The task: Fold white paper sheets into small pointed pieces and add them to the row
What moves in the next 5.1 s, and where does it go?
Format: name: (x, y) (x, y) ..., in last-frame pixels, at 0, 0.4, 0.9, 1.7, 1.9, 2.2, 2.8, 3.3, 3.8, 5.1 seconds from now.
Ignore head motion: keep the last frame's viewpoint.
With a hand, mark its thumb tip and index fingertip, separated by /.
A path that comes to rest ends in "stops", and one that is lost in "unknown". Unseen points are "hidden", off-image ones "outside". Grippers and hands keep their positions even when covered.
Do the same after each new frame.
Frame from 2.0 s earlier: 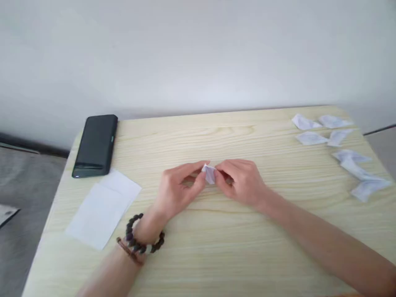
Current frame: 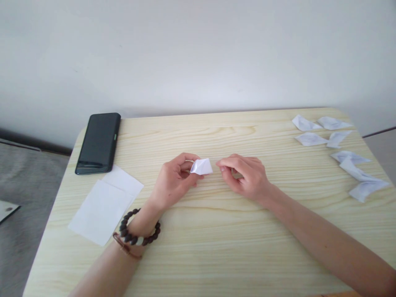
small folded white paper boat: (202, 167) (208, 169) (208, 169) (208, 178) (209, 176) (209, 169) (210, 181) (212, 181) (213, 172) (214, 179)
left hand: (203, 171)/(200, 162) (208, 173)/(205, 166) (204, 168)/(207, 158) (209, 172)/(208, 176) (206, 168)/(206, 172) (210, 173)/(208, 168) (212, 180)/(211, 183) (211, 174)/(212, 183) (207, 165)/(208, 170) (211, 175)/(205, 180)
right hand: (225, 169)/(217, 169) (218, 173)/(212, 168) (220, 174)/(210, 172) (216, 175)/(216, 179) (212, 178)/(218, 180) (213, 176)/(223, 183) (213, 178)/(219, 184) (213, 174)/(220, 182) (209, 181)/(217, 180) (216, 177)/(218, 180)

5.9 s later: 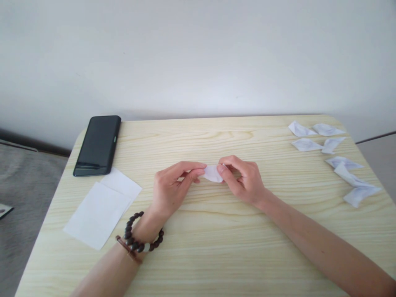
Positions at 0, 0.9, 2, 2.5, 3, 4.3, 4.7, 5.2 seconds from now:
small folded white paper boat: (212, 173) (206, 165) (208, 168) (207, 168) (206, 168) (212, 172) (213, 180) (214, 184)
left hand: (203, 169)/(205, 168) (207, 175)/(201, 161) (208, 171)/(205, 171) (203, 168)/(203, 166) (194, 176)/(206, 171) (208, 177)/(211, 174) (210, 180)/(208, 182) (212, 188)/(188, 196)
right hand: (218, 170)/(218, 174) (222, 164)/(221, 163) (214, 168)/(217, 168) (214, 167)/(213, 169) (219, 179)/(207, 173) (218, 178)/(214, 176) (220, 181)/(216, 184) (221, 179)/(220, 187)

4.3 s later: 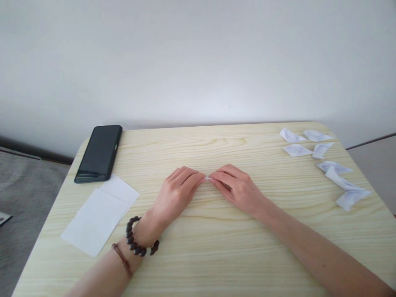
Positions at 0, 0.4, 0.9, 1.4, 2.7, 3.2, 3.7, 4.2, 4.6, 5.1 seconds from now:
small folded white paper boat: (207, 178) (208, 186) (209, 189) (208, 180) (210, 186) (211, 188) (210, 194) (211, 188) (211, 191) (210, 183)
left hand: (203, 183)/(206, 180) (205, 186)/(203, 188) (207, 194)/(184, 202) (197, 184)/(191, 193) (208, 190)/(196, 211) (207, 188)/(211, 192) (209, 193)/(207, 200) (210, 187)/(200, 197) (209, 193)/(191, 210) (209, 196)/(206, 183)
right hand: (213, 184)/(209, 182) (214, 187)/(211, 190) (215, 185)/(215, 193) (221, 176)/(217, 179) (218, 183)/(218, 190) (217, 186)/(217, 194) (215, 193)/(214, 194) (216, 189)/(216, 193) (216, 192)/(219, 195) (220, 185)/(217, 181)

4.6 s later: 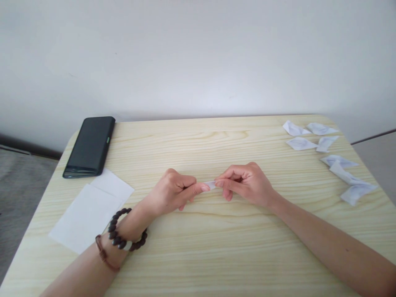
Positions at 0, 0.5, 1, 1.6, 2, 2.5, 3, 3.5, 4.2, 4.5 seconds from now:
small folded white paper boat: (210, 185) (209, 177) (208, 170) (217, 173) (213, 174) (207, 182) (210, 185) (210, 182) (210, 182) (209, 178)
left hand: (208, 187)/(188, 205) (207, 190)/(205, 177) (200, 175)/(200, 165) (202, 181)/(205, 180) (200, 178)/(202, 179) (200, 181)/(204, 181) (203, 186)/(207, 185) (202, 184)/(205, 182) (203, 184)/(204, 181) (202, 179)/(200, 177)
right hand: (215, 186)/(218, 189) (220, 178)/(216, 175) (221, 173)/(218, 171) (224, 178)/(219, 166) (224, 176)/(217, 169) (219, 180)/(214, 180) (217, 185)/(215, 185) (217, 185)/(214, 182) (214, 182)/(214, 181) (215, 182)/(213, 179)

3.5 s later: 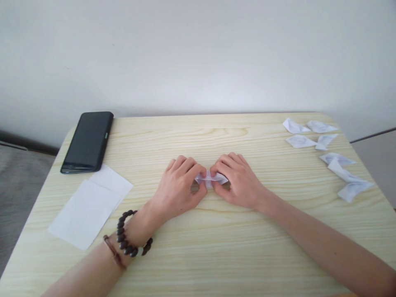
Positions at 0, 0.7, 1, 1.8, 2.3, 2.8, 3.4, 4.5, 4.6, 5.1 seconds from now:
small folded white paper boat: (209, 179) (209, 178) (208, 175) (209, 176) (206, 167) (206, 165) (206, 171) (206, 163) stops
left hand: (201, 180)/(204, 179) (202, 180)/(203, 177) (201, 176)/(200, 174) (203, 178)/(202, 174) (191, 170)/(195, 167) (190, 170)/(194, 167) (194, 171)/(196, 170) (190, 167)/(192, 165) stops
right hand: (216, 181)/(213, 178) (213, 179)/(213, 177) (214, 179)/(212, 175) (215, 179)/(212, 175) (215, 170)/(219, 169) (221, 165)/(219, 164) (220, 169)/(220, 172) (225, 160)/(221, 162) stops

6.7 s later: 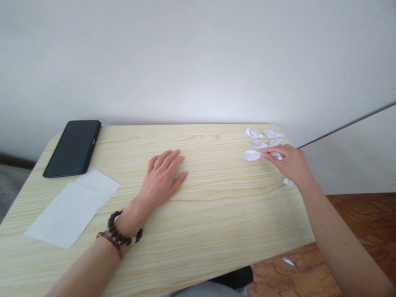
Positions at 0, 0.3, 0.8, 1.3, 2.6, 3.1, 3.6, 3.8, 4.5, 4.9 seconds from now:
small folded white paper boat: (251, 155) (260, 155) stops
white square paper sheet: (67, 214) (67, 214) (67, 214) (65, 209) (185, 163) (182, 167) (180, 162) (181, 164) stops
left hand: (186, 173)/(186, 159) (185, 173)/(187, 159) (171, 183)/(172, 168) (105, 212)/(99, 201) (179, 157)/(173, 155) (162, 147)/(175, 156) (176, 159)/(173, 155) (178, 159)/(176, 159) stops
right hand: (262, 154)/(262, 155) (273, 153)/(273, 153) (214, 169)/(211, 167) (179, 177)/(175, 172) (194, 152)/(196, 155) (197, 163)/(185, 162) (191, 159)/(190, 157) (190, 161)/(189, 158) (188, 163)/(188, 162) (188, 163)/(188, 162)

